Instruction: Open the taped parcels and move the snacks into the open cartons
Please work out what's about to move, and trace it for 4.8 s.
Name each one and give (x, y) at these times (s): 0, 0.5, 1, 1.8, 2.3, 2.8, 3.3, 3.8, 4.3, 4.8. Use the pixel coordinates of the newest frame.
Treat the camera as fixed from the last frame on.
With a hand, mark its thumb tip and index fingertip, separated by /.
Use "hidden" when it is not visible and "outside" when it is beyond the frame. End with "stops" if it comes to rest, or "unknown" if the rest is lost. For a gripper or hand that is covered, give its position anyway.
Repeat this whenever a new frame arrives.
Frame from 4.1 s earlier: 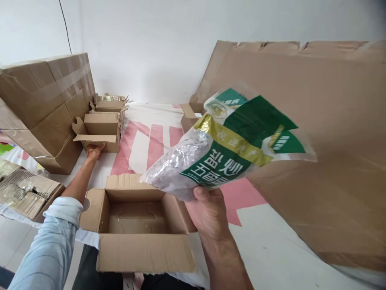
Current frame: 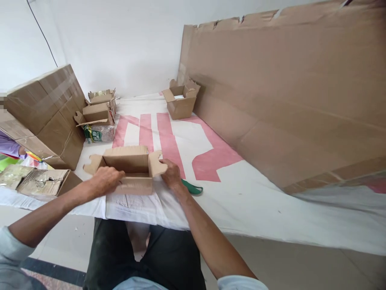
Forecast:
small open carton with tabbed flaps: (127, 170) (96, 138) (95, 137) (94, 142) stops
small taped cardboard parcel: (49, 184) (49, 184) (49, 184) (77, 189) (95, 192) (102, 190) (100, 193) (99, 194) (99, 196) (99, 197)
green utility knife: (192, 188) (192, 188) (192, 188) (192, 188) (192, 188) (192, 188) (192, 188) (192, 188) (177, 183) (123, 181)
left hand: (118, 183)/(119, 182) (92, 146)/(91, 145) (89, 148)/(90, 142) unknown
right hand: (158, 165)/(158, 167) (158, 163)/(155, 164) (159, 164)/(155, 166) (160, 167)/(157, 168) (159, 168)/(157, 169) (158, 171)/(155, 171) (138, 187)/(135, 180) (137, 190)/(132, 182) (181, 189)/(181, 185) (134, 180)/(133, 178)

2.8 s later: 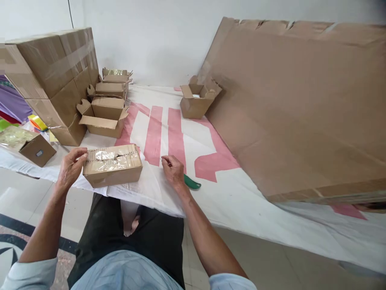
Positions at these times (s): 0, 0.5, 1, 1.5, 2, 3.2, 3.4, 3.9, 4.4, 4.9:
small taped cardboard parcel: (113, 165) (114, 166) (115, 166) (116, 168) (117, 169) (120, 169) (118, 169) stops
green utility knife: (192, 183) (192, 183) (192, 183) (177, 174) (140, 159) (146, 153) (147, 152) (181, 171) (186, 180) (186, 180)
left hand: (88, 154)/(88, 152) (87, 160)/(86, 159) (96, 171)/(97, 164) (97, 175)/(99, 161) (97, 177)/(99, 163) (96, 177)/(101, 164) (95, 176)/(99, 162) (98, 172)/(100, 157) (101, 182)/(99, 146) (101, 178)/(100, 150)
right hand: (163, 160)/(159, 160) (143, 170)/(140, 164) (142, 172)/(138, 165) (178, 180)/(178, 177) (148, 160)/(145, 160) unknown

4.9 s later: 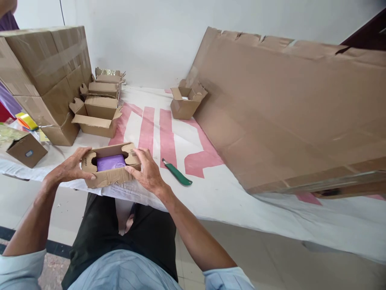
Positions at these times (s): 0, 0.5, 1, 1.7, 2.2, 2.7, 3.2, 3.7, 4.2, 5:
small taped cardboard parcel: (111, 166) (111, 171) (109, 166) (108, 168) (107, 169) (109, 171) (110, 173) (107, 169) (107, 174) (107, 174)
purple soft packet: (111, 163) (111, 163) (111, 163) (111, 163) (114, 170) (111, 172) (110, 173) (112, 166) (114, 152) (108, 139)
left hand: (96, 177)/(95, 150) (98, 166)/(96, 156) (76, 159)/(80, 146) (99, 183)/(90, 152) (106, 188)/(95, 154) (108, 190)/(99, 155) (107, 191)/(101, 156) (102, 184)/(97, 153) (90, 158)/(86, 139) (105, 143)/(103, 129)
right hand: (127, 166)/(128, 150) (124, 163)/(125, 145) (142, 151)/(139, 138) (139, 151)/(134, 154) (121, 167)/(128, 167) (114, 167)/(123, 166) (113, 169)/(121, 171) unknown

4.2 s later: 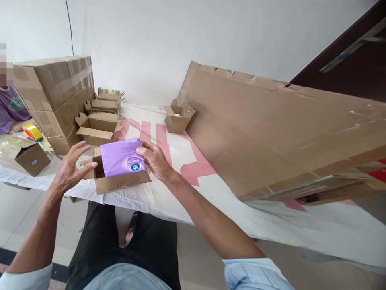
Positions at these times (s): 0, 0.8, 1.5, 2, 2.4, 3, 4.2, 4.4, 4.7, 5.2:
purple soft packet: (122, 157) (116, 146) (119, 153) (118, 140) (116, 137) (117, 138) (121, 135) (124, 133) (146, 118) (150, 134)
left hand: (98, 164)/(94, 147) (113, 150)/(109, 139) (111, 161)/(108, 153) (110, 149)/(108, 144) (113, 147)/(111, 144) (113, 148)/(112, 146) (115, 150)/(112, 136) (117, 149)/(115, 131) (101, 134)/(97, 121) (105, 150)/(104, 148)
right hand: (134, 149)/(132, 144) (119, 159)/(119, 146) (127, 148)/(127, 142) (123, 142)/(126, 127) (120, 136)/(122, 128) (121, 138)/(121, 132) (125, 136)/(127, 119) (125, 136)/(130, 118) (148, 127)/(149, 119) (153, 139)/(155, 136)

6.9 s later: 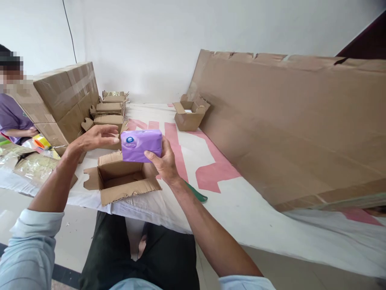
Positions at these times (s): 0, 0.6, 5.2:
purple soft packet: (141, 145) (100, 137) (114, 129)
left hand: (118, 143)/(119, 131) (96, 145)/(97, 132) (111, 134)/(112, 124)
right hand: (143, 151)/(151, 134) (148, 169)/(145, 163) unknown

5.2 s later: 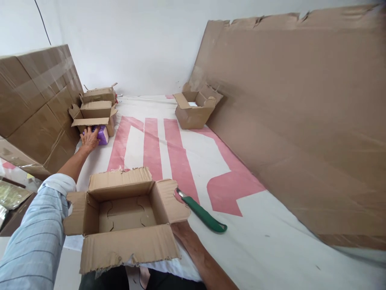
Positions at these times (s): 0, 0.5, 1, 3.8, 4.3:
small taped cardboard parcel: hidden (124, 214) (122, 201) hidden (89, 142)
left hand: (99, 139)/(99, 127) (98, 141)/(98, 139) (116, 224)/(121, 212) unknown

